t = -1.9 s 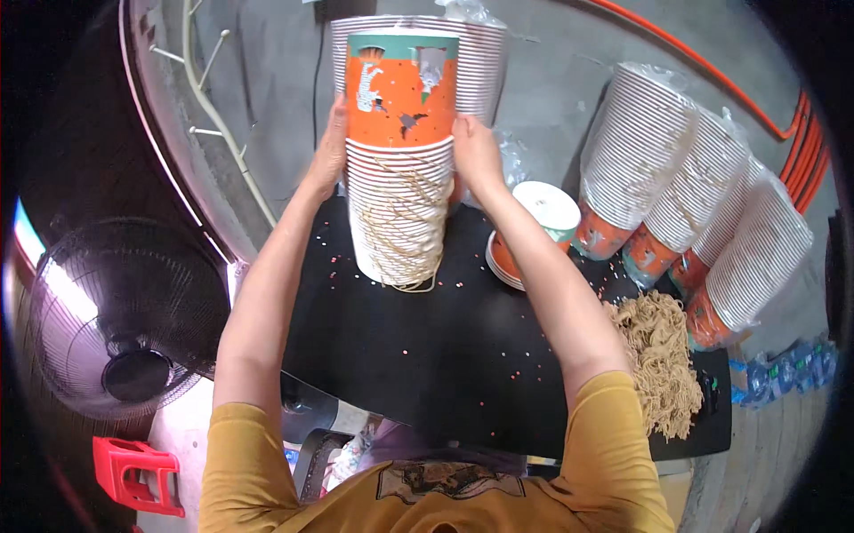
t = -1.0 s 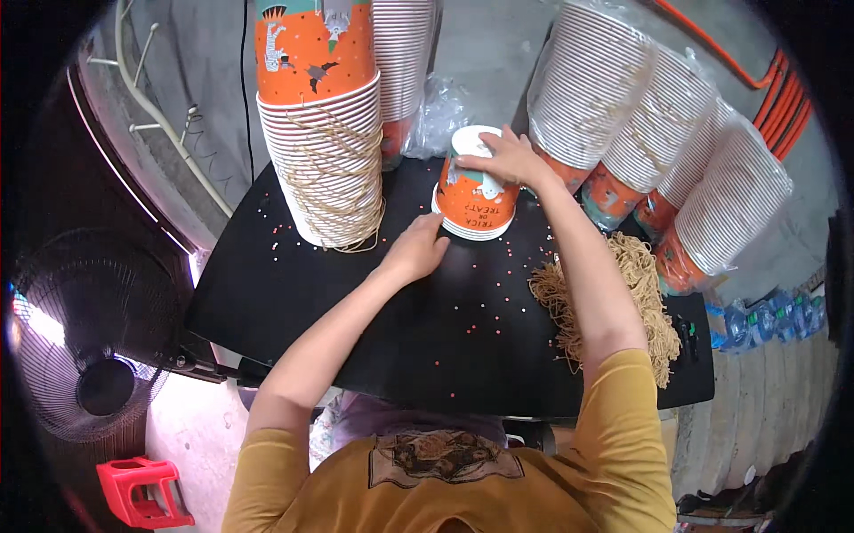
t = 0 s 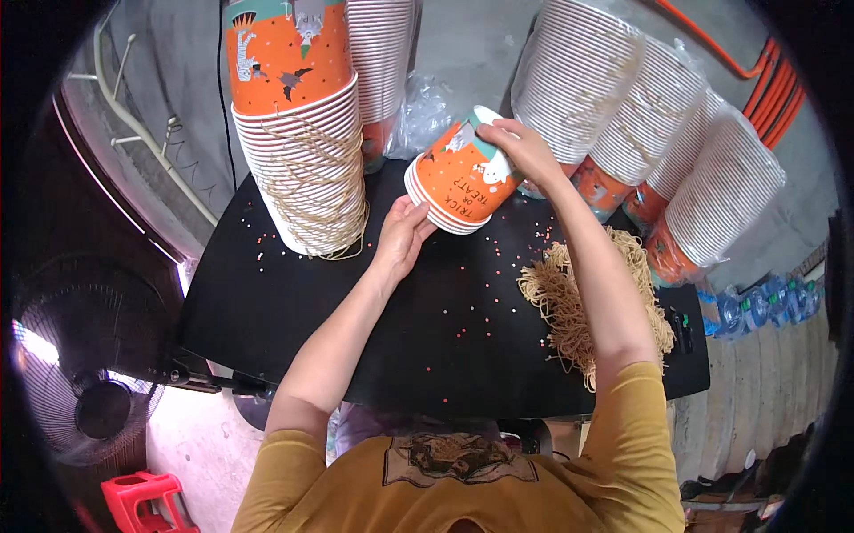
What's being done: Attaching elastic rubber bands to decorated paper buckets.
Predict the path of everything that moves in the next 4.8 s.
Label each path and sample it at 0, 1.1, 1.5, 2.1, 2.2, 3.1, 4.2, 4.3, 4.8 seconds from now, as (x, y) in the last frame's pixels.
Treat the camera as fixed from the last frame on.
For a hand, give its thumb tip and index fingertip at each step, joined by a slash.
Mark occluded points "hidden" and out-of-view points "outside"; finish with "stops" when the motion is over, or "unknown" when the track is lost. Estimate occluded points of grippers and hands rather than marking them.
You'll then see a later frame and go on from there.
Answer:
orange Halloween paper bucket: (467, 167) (494, 243) (456, 237) (451, 244) stops
short stack of orange paper buckets: (447, 195) (428, 169) (436, 159) stops
tan elastic cord: hidden hidden hidden hidden hidden (649, 212) (509, 347) (512, 349) (507, 331)
left hand: (423, 201)/(423, 194) (400, 192)/(412, 198) (451, 234)/(456, 216) (458, 287)/(461, 270) (459, 286)/(461, 270) (524, 252)/(532, 200) (419, 362)/(431, 372) (430, 374)/(436, 379) (461, 281)/(470, 266)
right hand: (483, 130)/(489, 132) (567, 263)/(527, 238) (518, 267)/(488, 257) (573, 333)/(575, 324) (573, 332)/(575, 325) (676, 178)/(661, 170) (630, 317)/(624, 304) (628, 294)/(620, 277) (555, 242)/(546, 232)

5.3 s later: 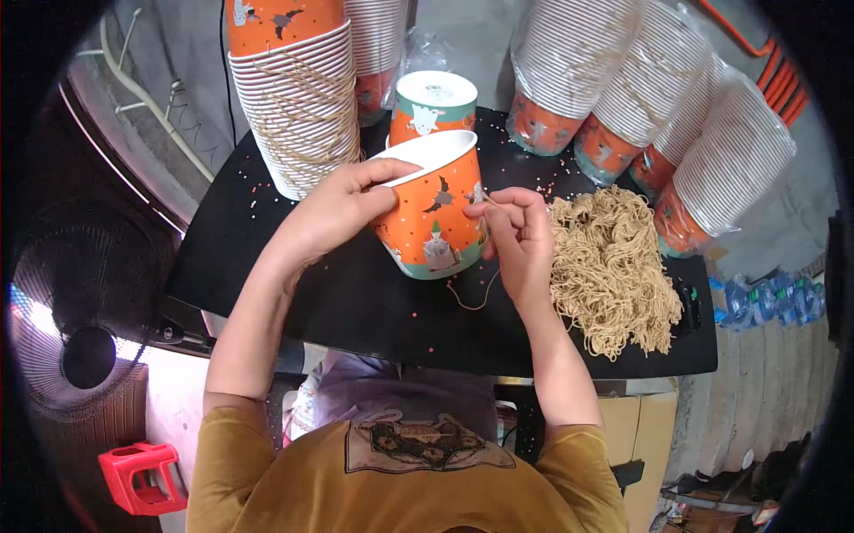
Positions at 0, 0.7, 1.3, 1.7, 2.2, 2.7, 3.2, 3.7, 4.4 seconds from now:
orange Halloween paper bucket: (430, 205) (413, 204) (426, 195) (421, 205) (429, 208) (442, 201) (463, 194) (432, 197) (441, 188)
tan elastic cord: (488, 286) (481, 302) (490, 287) (490, 285) (488, 289) (491, 282) (497, 273) (492, 292) (499, 284)
left hand: (393, 199)/(417, 179) (360, 209)/(385, 189) (376, 201)/(402, 185) (422, 168)/(433, 162) (451, 138)/(455, 147) (452, 138)/(459, 149) (419, 193)/(430, 190) (453, 198)/(456, 184) (459, 214)/(481, 186)
right hand: (492, 207)/(496, 197) (471, 220)/(468, 207) (494, 200)/(492, 190) (503, 195)/(501, 188) (490, 213)/(491, 196) (509, 199)/(511, 184) (535, 187)/(536, 178) (492, 209)/(495, 201) (487, 217)/(484, 220)

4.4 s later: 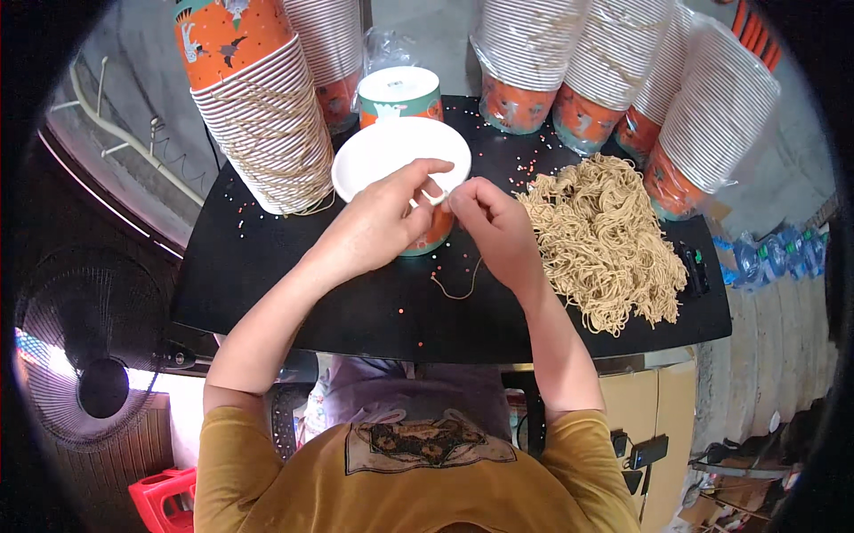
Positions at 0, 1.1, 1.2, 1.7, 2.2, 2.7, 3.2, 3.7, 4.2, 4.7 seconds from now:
tan elastic cord: (476, 269) (438, 281) (437, 282) (442, 287) (477, 265) stops
left hand: (424, 204)/(444, 173) (406, 245)/(404, 278) (407, 249)/(403, 275) (392, 276)/(394, 267) (428, 207)/(434, 172) (433, 204)/(444, 177) (438, 205)/(449, 179) (437, 206)/(450, 179) (442, 194)/(459, 182) (454, 190)/(448, 194)
right hand: (454, 203)/(453, 207) (419, 260)/(423, 249) (417, 263)/(422, 249) (424, 259)/(429, 258) (466, 206)/(467, 214) (472, 193)/(470, 201) (465, 196)/(463, 201) stops

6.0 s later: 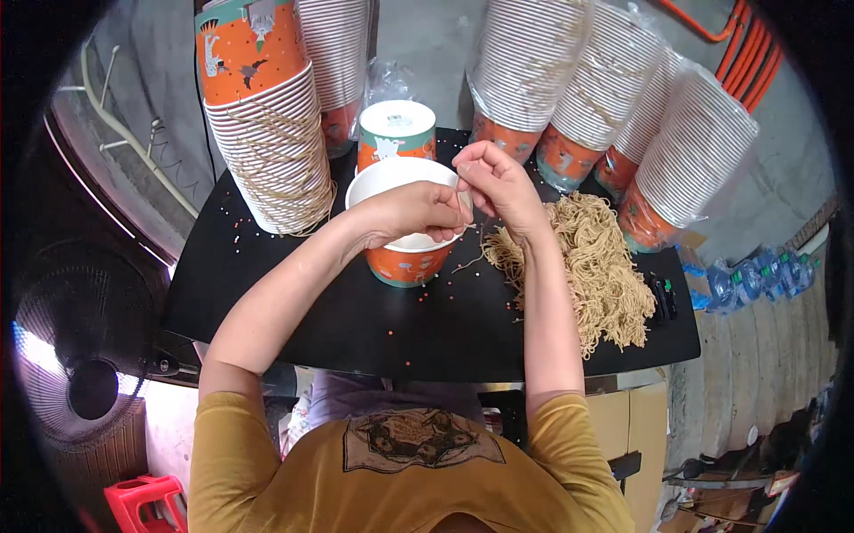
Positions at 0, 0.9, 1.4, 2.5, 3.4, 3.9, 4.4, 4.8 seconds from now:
left hand: (467, 219)/(464, 227) (465, 196)/(465, 197) (477, 217)/(474, 218) (470, 201)/(471, 200) (462, 210)/(462, 195) (462, 200)/(463, 188) (464, 219)/(479, 197) (468, 221)/(490, 206)
right hand: (463, 163)/(458, 164) (471, 175)/(469, 174) (472, 171)/(470, 170) (471, 218)/(480, 215) (474, 202)/(469, 203) (469, 206)/(469, 203) (491, 200)/(484, 195) (509, 195)/(501, 191)

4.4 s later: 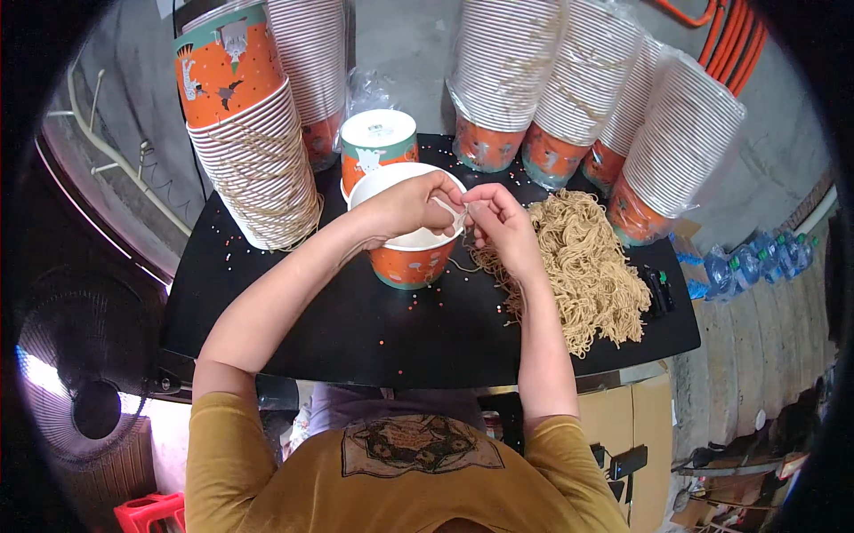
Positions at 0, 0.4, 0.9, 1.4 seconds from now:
tan elastic cord: (470, 237) (475, 235) (476, 224) (479, 218)
left hand: (446, 226)/(461, 202) (451, 227)/(473, 210) (454, 228)/(478, 215) (456, 228)/(478, 206)
right hand: (473, 204)/(466, 199) (490, 198)/(482, 194) (500, 198)/(493, 192) (500, 200)/(494, 195)

